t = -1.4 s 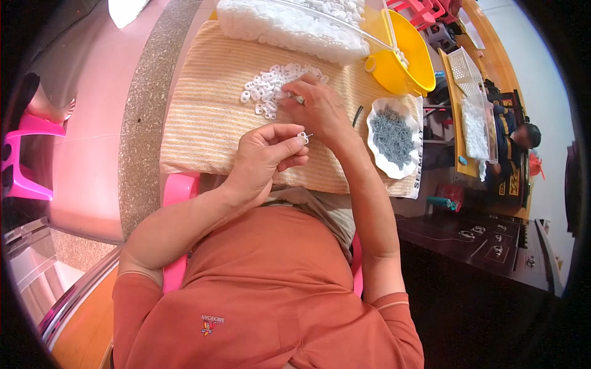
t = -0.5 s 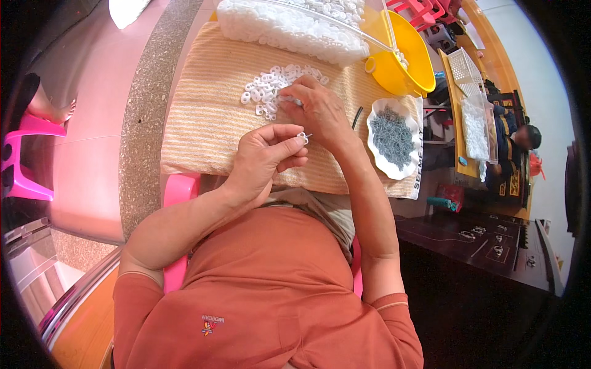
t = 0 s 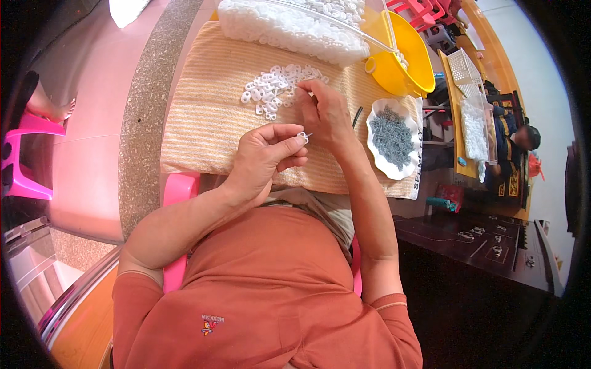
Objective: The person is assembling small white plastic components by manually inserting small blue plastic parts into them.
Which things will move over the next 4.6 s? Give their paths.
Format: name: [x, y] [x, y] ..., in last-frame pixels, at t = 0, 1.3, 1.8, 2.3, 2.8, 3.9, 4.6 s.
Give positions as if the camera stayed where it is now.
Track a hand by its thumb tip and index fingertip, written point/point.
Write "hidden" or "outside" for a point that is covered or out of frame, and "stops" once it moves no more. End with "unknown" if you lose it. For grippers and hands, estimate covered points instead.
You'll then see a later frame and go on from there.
right hand: [301, 94]/[302, 89] [312, 95]/[312, 96] [307, 100]/[307, 92] [304, 111]/[310, 105] [315, 123]/[312, 114] [315, 138]/[311, 124] [317, 140]/[310, 126]

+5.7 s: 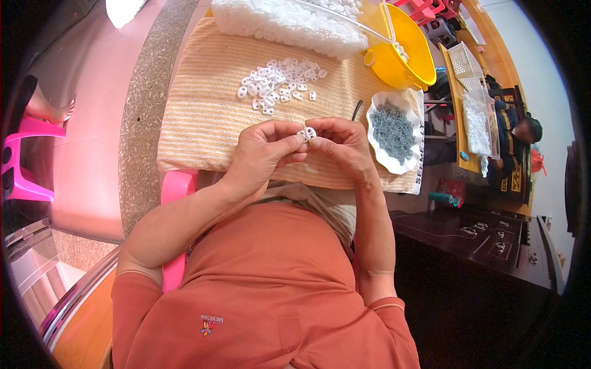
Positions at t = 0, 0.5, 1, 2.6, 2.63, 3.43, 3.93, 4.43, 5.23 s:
small white plastic piece with a pin: [302, 135] [303, 136] hidden [312, 143] [313, 142] hidden hidden hidden hidden
small white plastic piece: [313, 95] [313, 95] [313, 95] [313, 95] [313, 95] [313, 95] [313, 95] [311, 101] [307, 111]
right hand: [313, 140]/[307, 126] [312, 143]/[306, 127] [315, 143]/[308, 128] [316, 157]/[308, 139] [315, 158]/[307, 140] [399, 75]/[395, 72] [347, 89]/[351, 82] [315, 100]/[315, 91] [318, 105]/[320, 100]

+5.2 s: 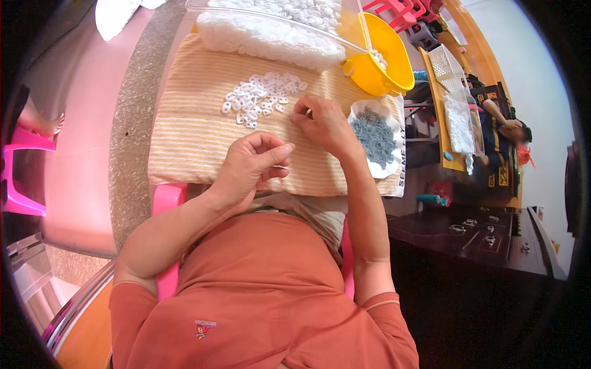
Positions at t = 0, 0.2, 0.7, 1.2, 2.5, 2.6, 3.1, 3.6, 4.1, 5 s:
small white plastic piece: [288, 123] [287, 125] [285, 143] [289, 146] [290, 149] [290, 149] [293, 149] hidden hidden hidden
tiny blue-gray part: hidden hidden hidden hidden hidden hidden hidden [322, 152] [300, 151] [293, 150]
left hand: [286, 149]/[285, 149] [276, 139]/[276, 137] [275, 140]/[278, 142] [278, 142]/[279, 143] unknown
right hand: [299, 116]/[301, 111] [291, 129]/[293, 126] [294, 155]/[294, 145] [362, 136]/[366, 129] [363, 134]/[364, 135] [365, 133]/[364, 134] [370, 134]/[369, 135] [329, 149]/[325, 150] [307, 150]/[304, 150] [301, 150]/[296, 155]

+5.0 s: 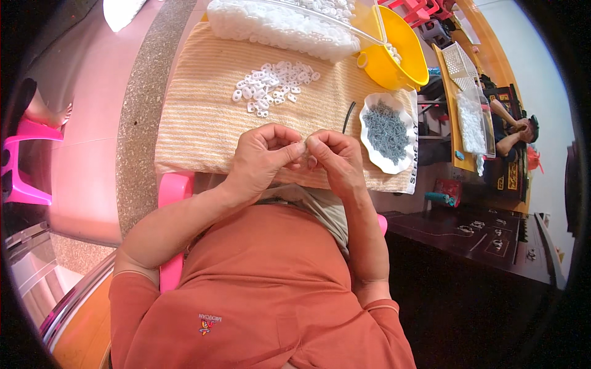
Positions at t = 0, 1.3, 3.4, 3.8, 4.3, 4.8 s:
tiny blue-gray part: [305, 141] [309, 141] [315, 131] [306, 136] [303, 139] [308, 145]
left hand: [302, 146]/[299, 140] [304, 151]/[304, 149] [285, 122]/[287, 116] [297, 137]/[297, 129] [298, 143]/[298, 140] [301, 150]/[300, 146]
right hand: [313, 141]/[307, 146] [317, 139]/[310, 144] [322, 132]/[316, 136] [313, 138]/[307, 140] [311, 140]/[304, 145] [316, 143]/[311, 152]

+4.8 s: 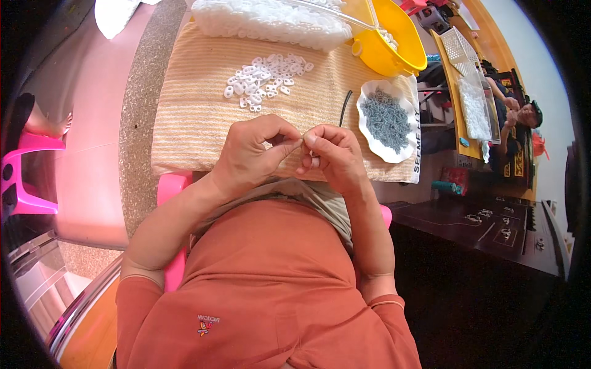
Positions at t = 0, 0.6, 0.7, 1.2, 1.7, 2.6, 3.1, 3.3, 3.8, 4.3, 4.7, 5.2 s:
left hand: [296, 143]/[295, 139] [296, 143]/[295, 140] [298, 143]/[297, 139] [294, 137]/[293, 134] [292, 140]/[293, 138] [291, 134]/[291, 133] [293, 136]/[291, 134] [292, 136]/[290, 133] [293, 134]/[292, 131] [294, 135]/[293, 133] [291, 133]/[290, 130] [295, 136]/[294, 134]
right hand: [311, 135]/[307, 144] [309, 139]/[304, 140] [310, 138]/[304, 140] [312, 122]/[306, 122] [304, 134]/[299, 139] [301, 137]/[295, 136] [303, 135]/[297, 140] [302, 135]/[296, 141] [304, 133]/[298, 135] [305, 133]/[299, 132] [316, 123]/[317, 121] [303, 139]/[298, 134]

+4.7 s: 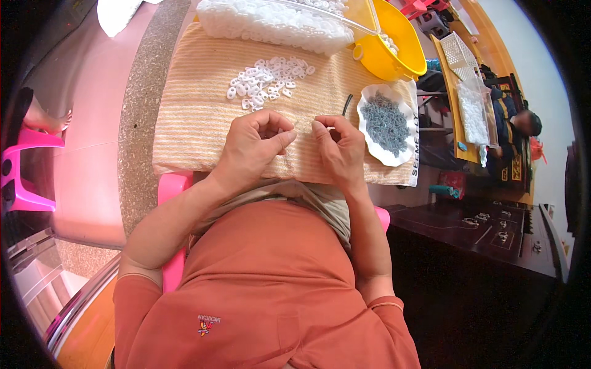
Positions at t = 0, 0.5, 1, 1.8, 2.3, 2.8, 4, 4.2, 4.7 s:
right hand: [317, 126]/[318, 124] [303, 141]/[299, 136] [309, 137]/[304, 132] [307, 136]/[301, 134] [306, 137]/[300, 135] [306, 136]/[301, 134] [309, 135]/[300, 137] stops

